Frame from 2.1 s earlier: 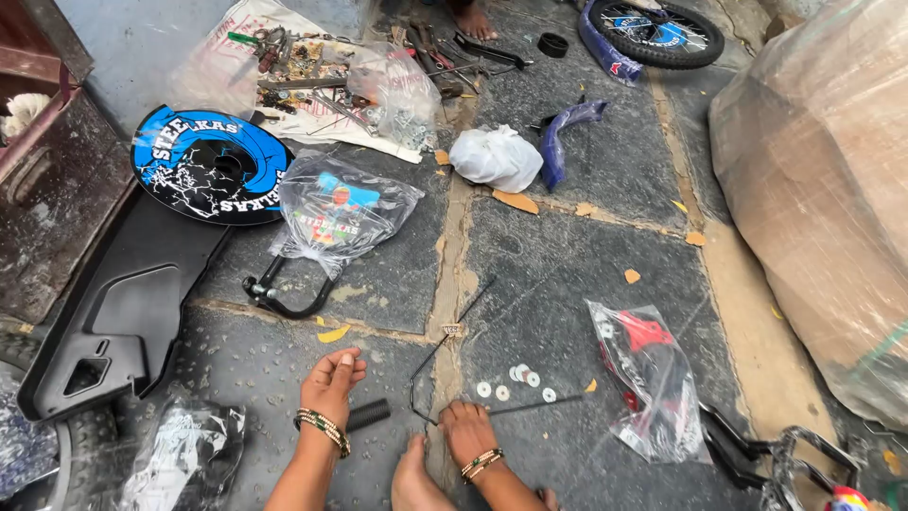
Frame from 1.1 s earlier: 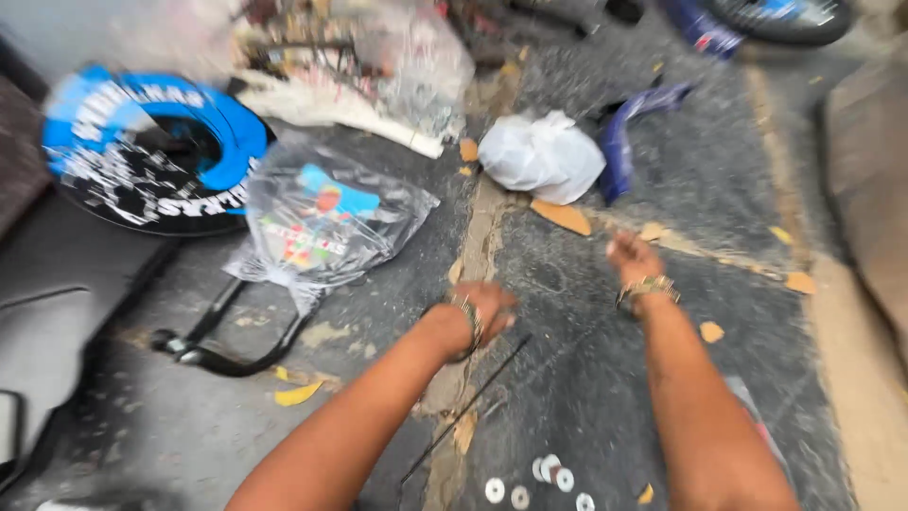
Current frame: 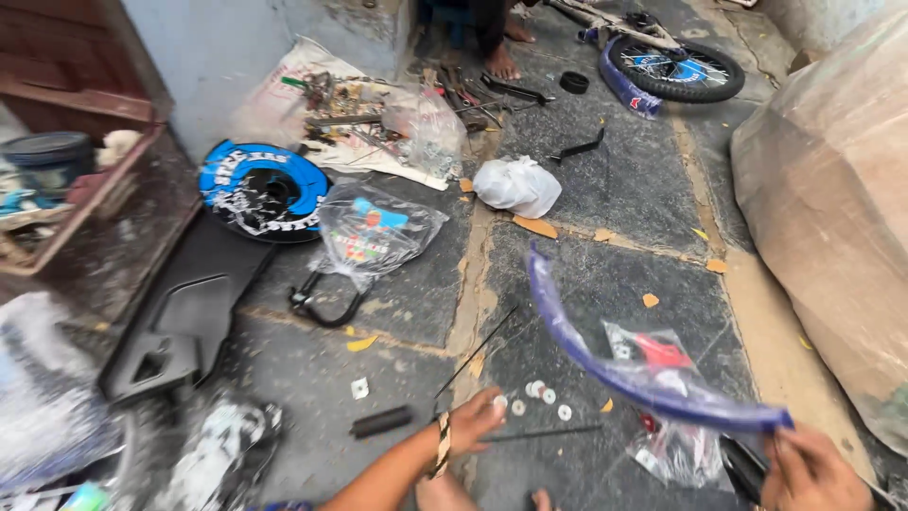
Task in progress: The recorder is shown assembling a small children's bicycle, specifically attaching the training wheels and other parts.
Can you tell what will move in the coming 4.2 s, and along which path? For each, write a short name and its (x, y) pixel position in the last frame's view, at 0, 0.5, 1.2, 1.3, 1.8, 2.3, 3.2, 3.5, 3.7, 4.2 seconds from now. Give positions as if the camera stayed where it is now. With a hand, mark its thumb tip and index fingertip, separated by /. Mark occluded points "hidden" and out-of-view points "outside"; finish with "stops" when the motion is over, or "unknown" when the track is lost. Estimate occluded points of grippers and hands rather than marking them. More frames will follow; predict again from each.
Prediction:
blue mudguard in plastic sleeve: (610, 376) outside outside outside (508, 441) (523, 502) outside outside outside outside
left hand: (505, 414)/(502, 391) (500, 464)/(497, 416) (420, 419)/(417, 390) (401, 398)/(409, 401) (327, 382)/(339, 372) (339, 383)/(349, 372) stops
right hand: (781, 439)/(776, 429) outside outside outside outside (700, 495)/(697, 502) (755, 502)/(748, 501) (751, 505)/(746, 504) stops

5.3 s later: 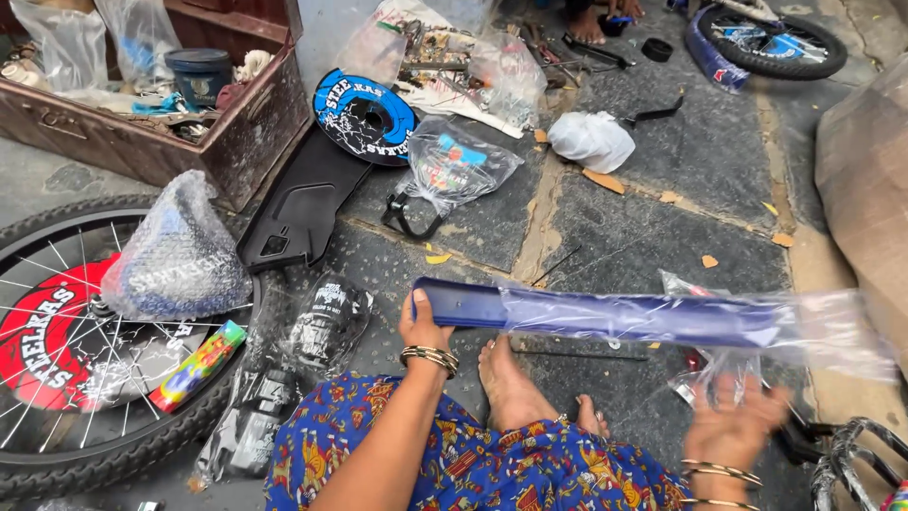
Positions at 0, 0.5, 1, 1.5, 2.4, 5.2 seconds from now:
blue mudguard in plastic sleeve: (610, 315) (709, 345) (745, 368) (748, 373) (652, 328) hidden
left hand: (417, 292)/(425, 287) (475, 339)/(489, 330) (531, 364)/(506, 337) (549, 375)/(543, 358) (538, 393)/(536, 394) (532, 392)/(532, 389)
right hand: (765, 400)/(779, 385) (625, 349)/(624, 343) (614, 355)/(615, 354) (614, 377)/(619, 376) (599, 417)/(594, 391) unknown

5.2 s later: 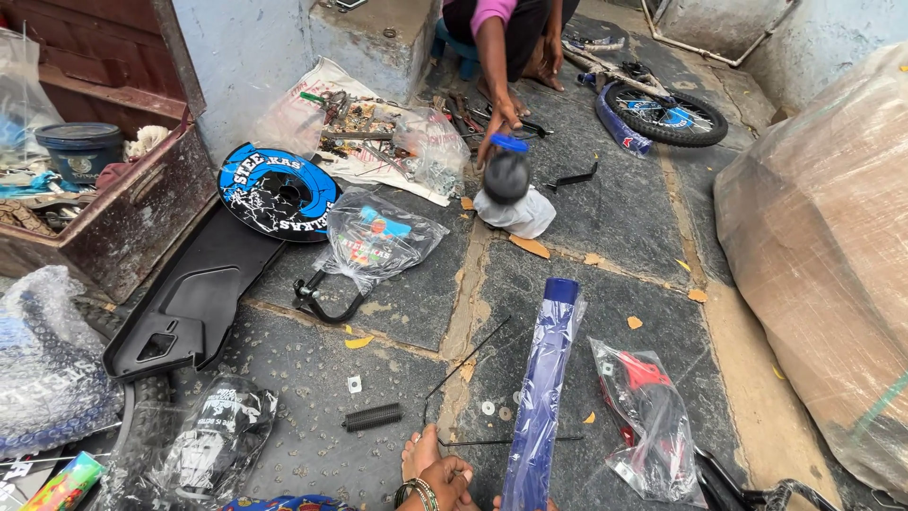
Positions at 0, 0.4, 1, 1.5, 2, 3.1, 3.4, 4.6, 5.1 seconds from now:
blue mudguard in plastic sleeve: hidden (539, 392) (566, 381) (554, 388) (555, 390) (553, 394) (551, 391) (557, 402) (593, 304)

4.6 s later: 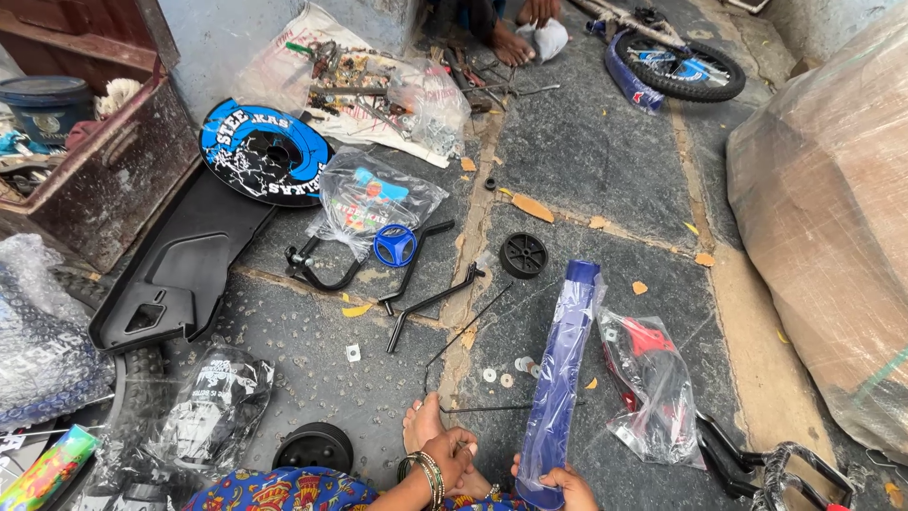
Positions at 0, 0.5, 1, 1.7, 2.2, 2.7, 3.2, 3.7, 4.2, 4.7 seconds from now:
blue mudguard in plastic sleeve: (560, 376) (600, 276) (599, 176) (606, 170) stops
bent black wire mudguard stay: (428, 365) (428, 365) (428, 365) (428, 365) (428, 365) (428, 365) (428, 365) (670, 266) (571, 193) (491, 135)
black training wheel: (312, 451) (312, 451) (312, 451) (312, 451) (312, 451) (312, 451) (340, 442) (376, 398) (424, 395) (492, 401)
black handlebar grip: hidden hidden hidden hidden hidden hidden hidden (316, 372) (316, 372) (337, 359)
left hand: (475, 449)/(474, 447) (471, 451)/(473, 451) (470, 449)/(473, 449) (476, 439)/(473, 423) outside/(446, 490) (344, 404)/(322, 373) (340, 444)/(342, 413) (374, 392)/(362, 375) (421, 426)/(419, 386) (358, 377)/(331, 334)
right hand: (548, 475)/(531, 449) (593, 336)/(584, 333) (586, 338)/(584, 334) (468, 464)/(479, 460) outside/(475, 507) (503, 440)/(510, 418) (519, 408)/(521, 400) (668, 288)/(666, 290) (507, 354)/(509, 313) (512, 418)/(516, 403)

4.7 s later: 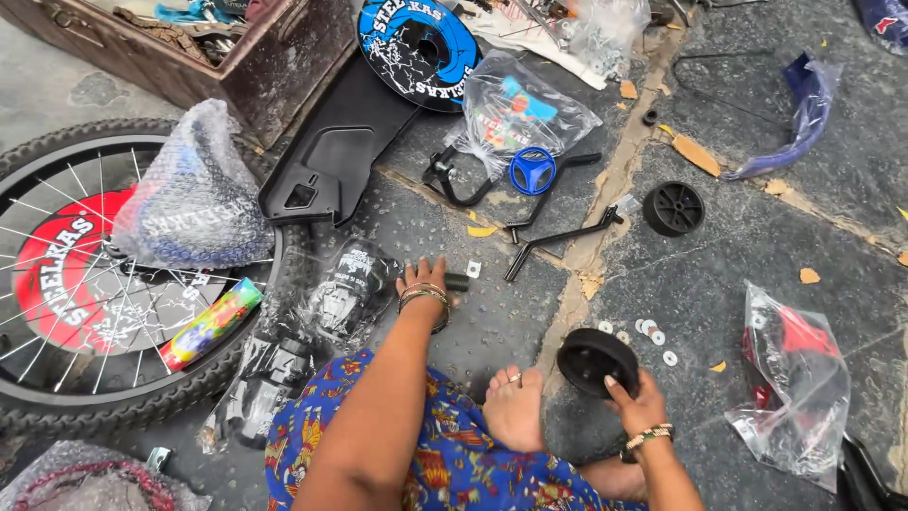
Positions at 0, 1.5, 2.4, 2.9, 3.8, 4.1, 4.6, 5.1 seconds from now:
black training wheel: (597, 363) (568, 382) (568, 382) (568, 382) (568, 382) (568, 382) (568, 382) (591, 369)
black handlebar grip: (448, 282) (641, 263) (704, 103) stops
red saddle in bubble wrap: (99, 483) (99, 483) (99, 483) (99, 483) (139, 508) outside stops
plastic bag of black pedals: (263, 390) (263, 390) (263, 390) (299, 380) (330, 317) stops
left hand: (463, 303)/(444, 257) (513, 333)/(509, 293) (543, 317)/(533, 293) (283, 382)/(266, 376) (254, 421)/(271, 432) (236, 404)/(192, 444) (319, 362)/(224, 360) (491, 241)/(446, 217)
right hand: (608, 383)/(615, 369) (653, 262)/(662, 247) (595, 432)/(600, 406) (563, 326)/(561, 337) (584, 282)/(578, 295) (578, 295)/(573, 307) (582, 331)/(574, 340) (583, 412)/(594, 365)

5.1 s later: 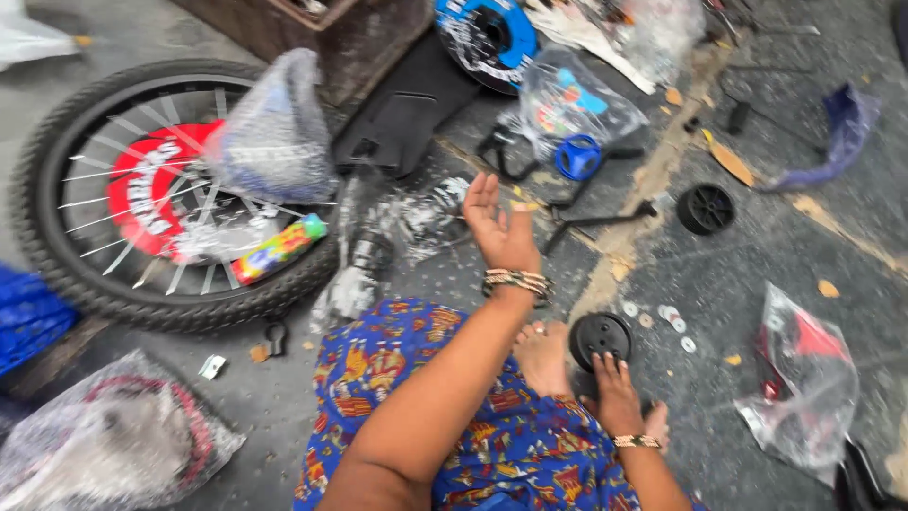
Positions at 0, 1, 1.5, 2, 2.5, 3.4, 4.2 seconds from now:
black training wheel: (600, 342) (636, 322) (624, 323) (617, 347) (610, 362) (624, 340) (603, 350)
black training wheel bracket: (596, 221) (590, 221) (597, 214) (570, 227) (579, 284) (543, 278) (524, 253)
left hand: (521, 208)/(481, 182) (533, 261)/(538, 253) (551, 253)/(559, 233) (539, 208)/(541, 200) (562, 248)/(570, 236) (580, 310)/(576, 297) (558, 278)/(541, 259)
right hand: (584, 396)/(601, 353) (643, 363)/(640, 355) (640, 364)/(632, 351) (606, 381)/(614, 369) (594, 363)/(622, 345) (636, 351)/(627, 346) (582, 368)/(631, 341)

